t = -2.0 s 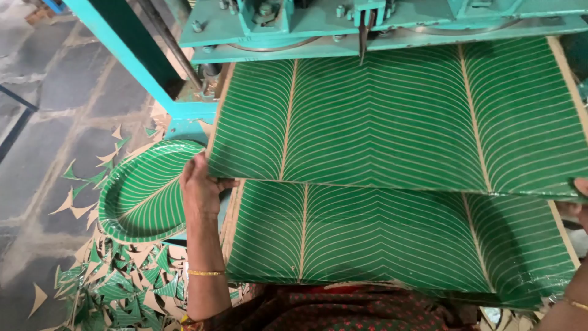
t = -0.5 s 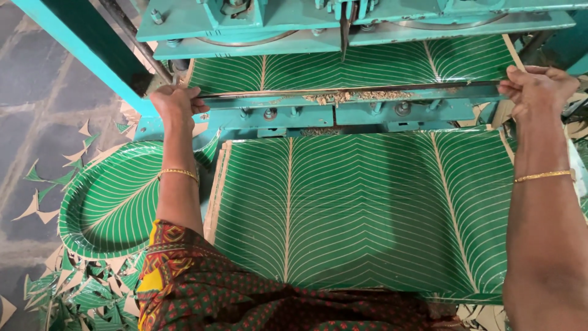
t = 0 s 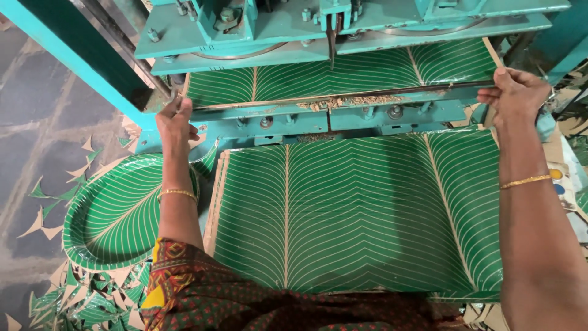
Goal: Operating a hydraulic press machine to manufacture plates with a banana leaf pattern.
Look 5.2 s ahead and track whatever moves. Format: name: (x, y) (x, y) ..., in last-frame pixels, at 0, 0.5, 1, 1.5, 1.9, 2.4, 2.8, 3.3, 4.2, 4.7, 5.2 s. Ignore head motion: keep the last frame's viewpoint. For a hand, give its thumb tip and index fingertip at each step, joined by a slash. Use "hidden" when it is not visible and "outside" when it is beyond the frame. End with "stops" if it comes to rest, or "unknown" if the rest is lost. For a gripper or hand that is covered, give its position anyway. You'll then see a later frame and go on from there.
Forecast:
round green leaf-print plate: hidden hidden hidden hidden hidden hidden outside outside (382, 318) (125, 203) (116, 220)
round green leaf-print plate: hidden hidden hidden hidden hidden hidden outside outside (463, 39) (97, 184) (104, 214)
left hand: (188, 99)/(182, 97) (248, 171)/(235, 161) (268, 186)/(253, 161) (266, 191)/(247, 168) (265, 191)/(246, 167) (206, 133)/(182, 111) outside outside outside/(242, 325) (115, 235)/(73, 210) (173, 225)/(153, 211)
right hand: (500, 69)/(500, 71) (519, 150)/(538, 143) (540, 203)/(556, 186) (528, 208)/(548, 193) (529, 207)/(551, 191) (532, 156)/(572, 110) outside outside (575, 128)/(566, 111) unknown

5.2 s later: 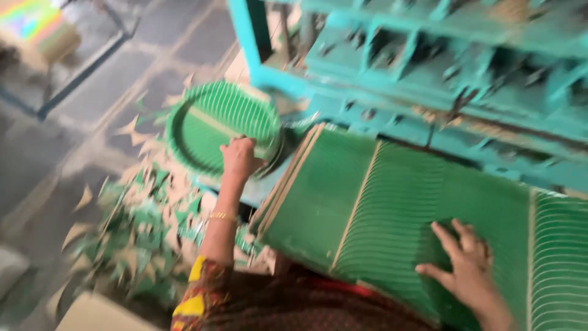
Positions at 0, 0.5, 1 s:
round green leaf-print plate: (223, 127) (181, 131) (181, 131)
green and brown trim scrap: hidden outside (564, 133)
left hand: (263, 162)/(254, 143) outside (513, 140)/(526, 151)
right hand: (420, 268)/(437, 226) (408, 265)/(424, 228) (405, 273)/(424, 230)

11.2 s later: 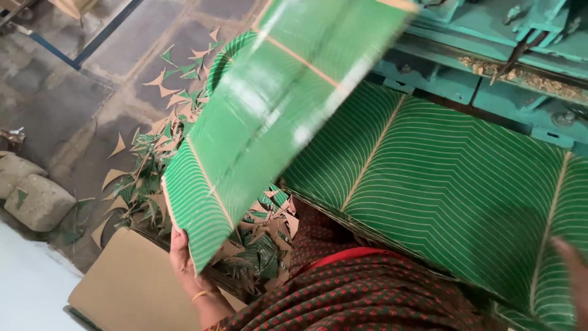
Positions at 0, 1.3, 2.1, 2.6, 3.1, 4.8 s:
creased green sheet with bare brown strip: (276, 115) (413, 192) (429, 152) (447, 103) (509, 189) outside
glossy green leaf-print sheet: hidden hidden (404, 183) (429, 237) hidden outside
left hand: (183, 231)/(186, 208) (375, 197)/(391, 166) unknown
right hand: outside/(548, 210) (497, 303)/(491, 303) (501, 306)/(483, 297) outside outside outside

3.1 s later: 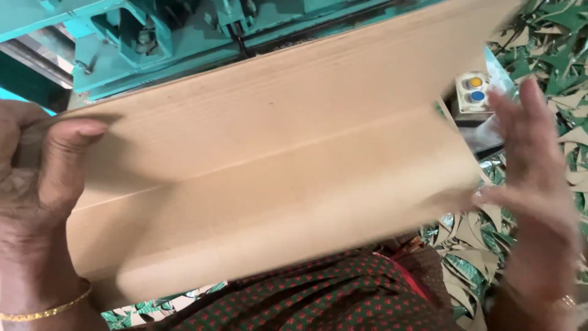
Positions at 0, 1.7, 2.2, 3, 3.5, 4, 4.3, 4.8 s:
creased green sheet with bare brown strip: (276, 161) (256, 73) (279, 193) (255, 204) (253, 212) (253, 209) (265, 200) (264, 199)
left hand: (87, 129)/(64, 137) (84, 200)/(90, 181) (269, 274)/(265, 255) (285, 150)/(266, 136) (313, 200)/(303, 201) (295, 166)/(280, 145) (302, 177)/(285, 145) (296, 160)/(285, 136)
right hand: (505, 212)/(478, 169) (503, 65)/(485, 51) (417, 118)/(407, 109) (392, 156)/(392, 133) (384, 159)/(395, 145) (383, 159)/(396, 133) (389, 169)/(403, 160) (391, 163)/(404, 140)

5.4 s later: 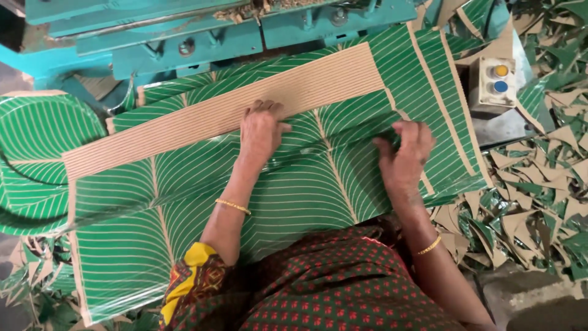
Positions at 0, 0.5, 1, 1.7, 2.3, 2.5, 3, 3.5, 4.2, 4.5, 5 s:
creased green sheet with bare brown strip: (243, 179) (247, 175) (238, 180) (237, 175) (242, 175) (242, 172) (247, 162) (249, 156) (244, 159) (242, 157) (259, 160)
left hand: (286, 125)/(279, 118) (293, 126)/(287, 121) (321, 104)/(322, 98) (344, 104)/(338, 99) (327, 85)/(320, 90) (326, 73)/(316, 70) (266, 129)/(264, 116) (248, 90)/(237, 84) (261, 111)/(257, 104) (244, 132)/(245, 106) (199, 97)/(193, 95)
right hand: (378, 138)/(400, 119) (370, 143)/(412, 100) (369, 141)/(423, 92) (368, 81)/(383, 74) (386, 66)/(384, 65) (393, 57)/(385, 66) (388, 62)/(382, 67) (390, 62)/(383, 58) (422, 52)/(408, 58) (416, 48)/(403, 51) (418, 59)/(410, 60)

